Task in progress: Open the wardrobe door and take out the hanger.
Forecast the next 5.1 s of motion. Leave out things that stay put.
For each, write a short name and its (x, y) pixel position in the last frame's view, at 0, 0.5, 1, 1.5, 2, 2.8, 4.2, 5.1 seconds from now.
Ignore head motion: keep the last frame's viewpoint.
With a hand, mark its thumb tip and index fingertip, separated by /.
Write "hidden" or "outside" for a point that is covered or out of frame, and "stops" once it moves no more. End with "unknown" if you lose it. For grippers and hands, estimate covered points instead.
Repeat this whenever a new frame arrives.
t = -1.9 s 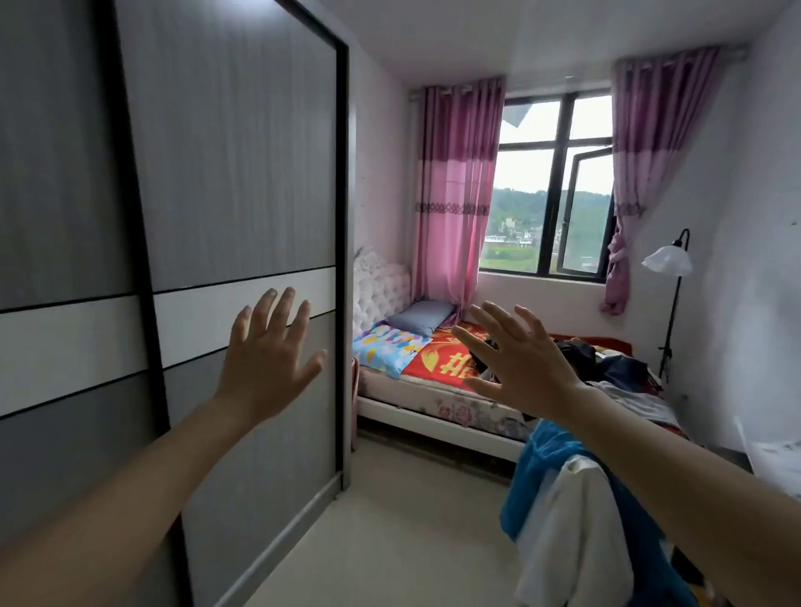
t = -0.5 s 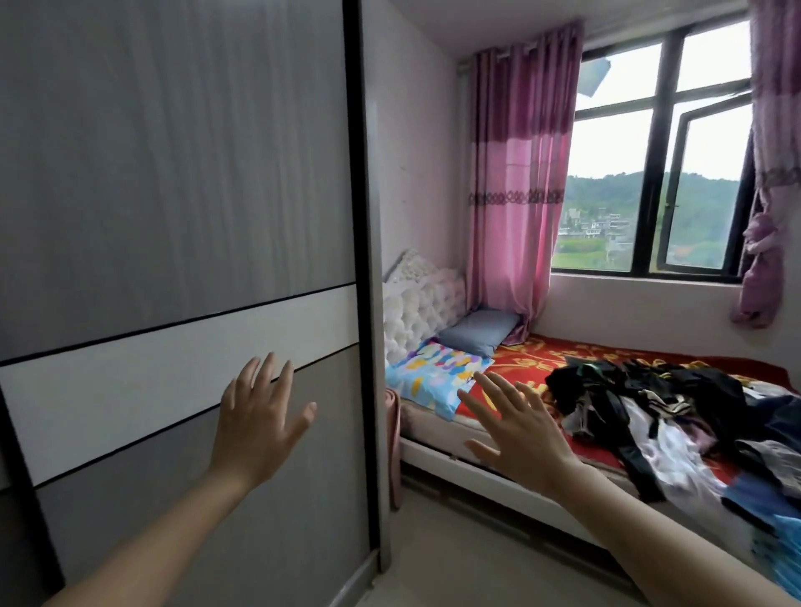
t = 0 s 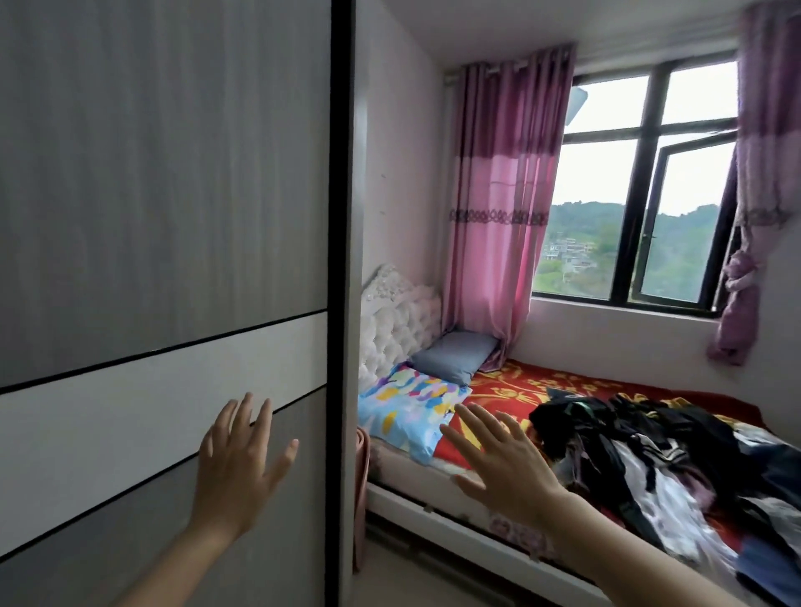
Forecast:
grey sliding wardrobe door with white stripe: (175, 332) (175, 332) (175, 332) (77, 339) (66, 335) outside outside outside
left hand: (303, 423)/(269, 430) (432, 379)/(390, 368) (350, 368)/(303, 381) (247, 334)/(212, 326) (218, 350)/(199, 319) (156, 366)/(140, 329) outside outside
right hand: (454, 497)/(447, 436) (512, 408)/(510, 385) (427, 417)/(418, 385) (347, 371)/(339, 343) (305, 334)/(308, 307) (262, 350)/(265, 319) (96, 432)/(47, 400) (132, 388)/(90, 345)

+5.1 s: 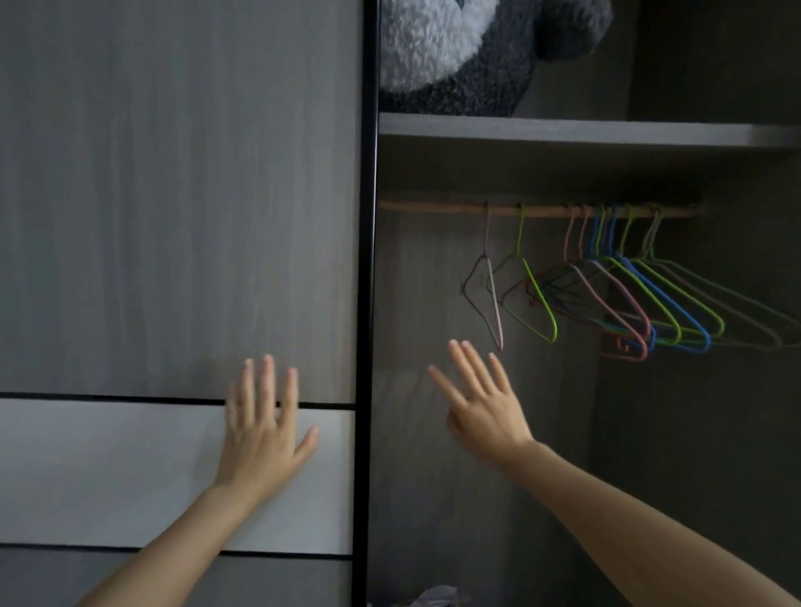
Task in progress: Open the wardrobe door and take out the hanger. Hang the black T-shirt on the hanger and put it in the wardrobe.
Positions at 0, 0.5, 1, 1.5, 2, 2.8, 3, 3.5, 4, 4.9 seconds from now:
grey sliding wardrobe door with white stripe: (182, 307) (215, 294) (204, 294) (122, 290) (143, 317) hidden hidden hidden hidden hidden
pale pink wire hanger: (486, 295) (486, 295) (487, 293) (488, 282) (511, 278) hidden hidden hidden hidden hidden
left hand: (322, 405)/(286, 380) (389, 400)/(384, 376) (347, 395)/(350, 363) (291, 406)/(276, 367) (303, 413)/(268, 385) outside unknown
right hand: (464, 440)/(439, 379) (489, 351)/(513, 336) (488, 343)/(489, 347) (509, 296)/(498, 321) (618, 302)/(595, 317) unknown

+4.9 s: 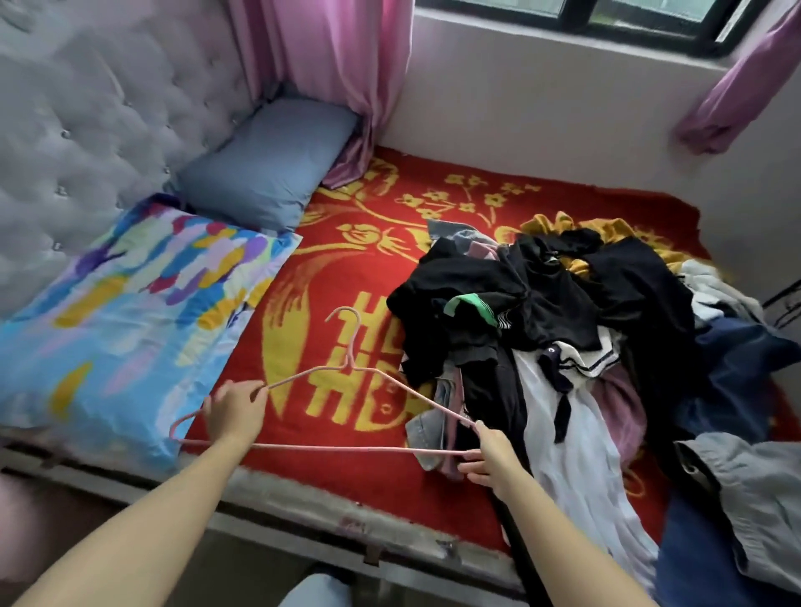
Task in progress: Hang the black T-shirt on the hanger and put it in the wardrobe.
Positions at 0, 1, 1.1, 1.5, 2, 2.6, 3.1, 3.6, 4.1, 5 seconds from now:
pale pink wire hanger: (340, 403) (320, 390) stops
black T-shirt with green and white print: (532, 294) (532, 294) (532, 294) (532, 294) (539, 292) (535, 336) (534, 357) (567, 420) (562, 397) (553, 393)
left hand: (264, 390)/(257, 383) (432, 320)/(415, 304) (437, 326)/(418, 309) (382, 330)/(358, 317) (358, 331)/(334, 319) (439, 344)/(425, 325) (486, 396)/(503, 342) (579, 472)/(574, 475) (553, 372)/(559, 347) (552, 351)/(549, 321)
right hand: (477, 424)/(470, 433) (538, 378)/(547, 370) (528, 366)/(538, 356) (477, 321)/(495, 289) (476, 318)/(478, 317) (538, 462)/(543, 460) (596, 446)/(595, 439) (781, 581)/(746, 567) (607, 419)/(616, 408) (628, 382)/(631, 380)

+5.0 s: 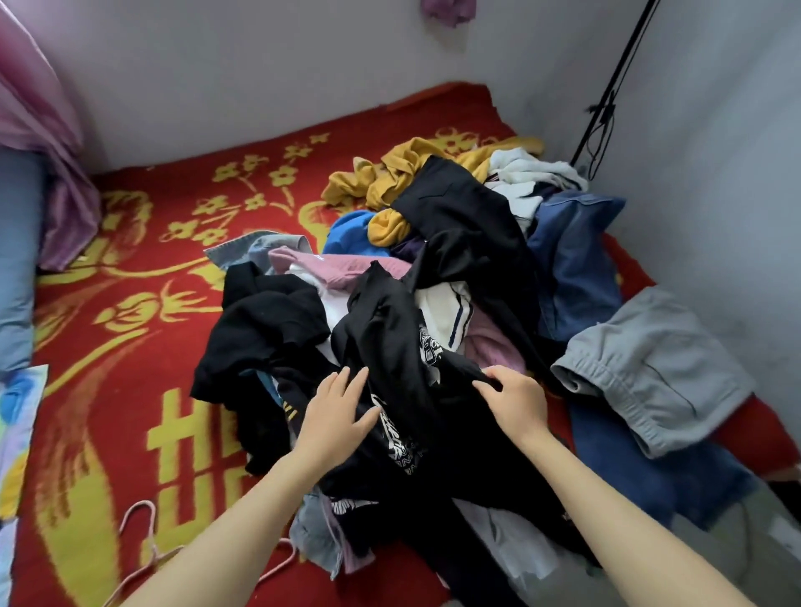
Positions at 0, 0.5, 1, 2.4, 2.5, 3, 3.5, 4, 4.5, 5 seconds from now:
pale pink wire hanger: (160, 569) (160, 569) (160, 569) (160, 569) (160, 569) (160, 569) (160, 569) (160, 569) (160, 569) (195, 594)
black T-shirt with green and white print: (419, 413) (439, 540) (317, 481) outside outside outside outside outside outside outside
left hand: (378, 400)/(361, 357) (502, 538)/(528, 484) outside outside outside outside unknown
right hand: (476, 379)/(480, 369) (542, 532)/(535, 520) unknown

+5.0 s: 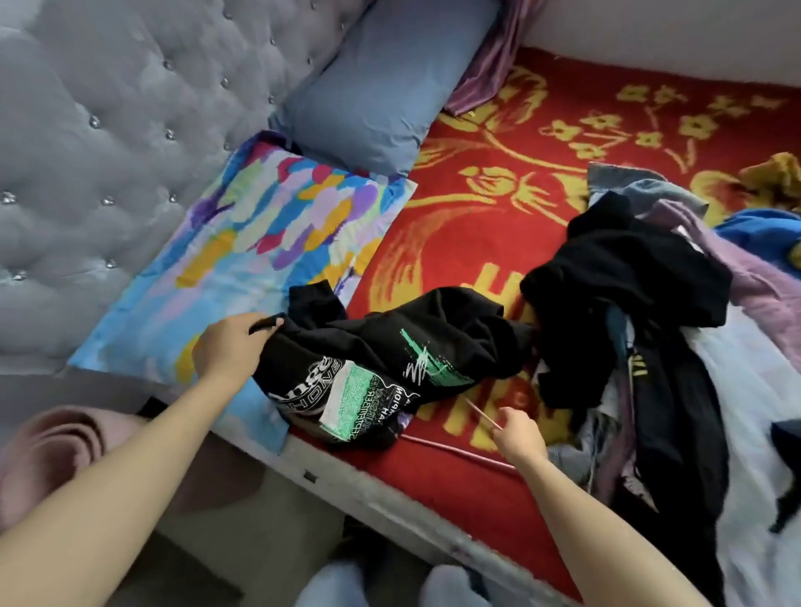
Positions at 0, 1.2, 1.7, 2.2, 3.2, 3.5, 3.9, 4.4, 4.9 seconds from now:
pale pink wire hanger: (457, 432) (595, 473) outside outside (621, 430) (562, 279) hidden hidden hidden
black T-shirt with green and white print: (382, 360) (359, 390) (365, 285) (352, 304) (242, 285) (209, 280) (181, 300) (101, 306) (137, 305)
left hand: (278, 313)/(272, 322) (263, 282)/(265, 284) (142, 62)/(168, 100) outside/(84, 19) unknown
right hand: (498, 428)/(498, 414) (662, 369)/(663, 366) outside outside (767, 335)/(778, 336) (786, 254)/(788, 269) outside (776, 28)/(762, 29) outside

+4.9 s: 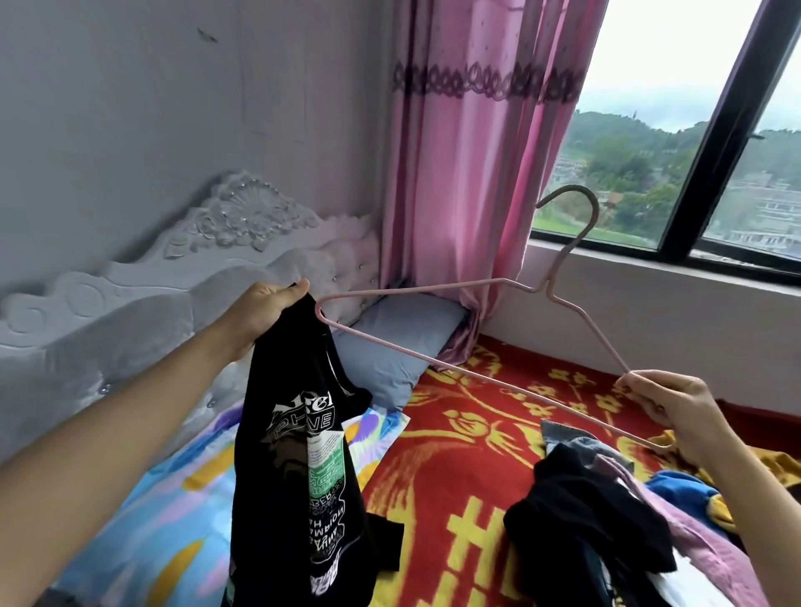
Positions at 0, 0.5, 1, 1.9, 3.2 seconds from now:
pale pink wire hanger: (519, 335) (506, 331) (451, 349) (494, 391) (435, 300)
black T-shirt with green and white print: (300, 476) (288, 484) (291, 487) (341, 470) (332, 427)
left hand: (308, 280)/(305, 302) (324, 305)/(286, 328) (322, 307)/(301, 335) (354, 341)/(353, 338) (374, 277)/(381, 247)
right hand: (624, 379)/(618, 376) (624, 356)/(629, 344) (541, 374)/(542, 379) (531, 388)/(536, 407) (570, 422)/(556, 419)

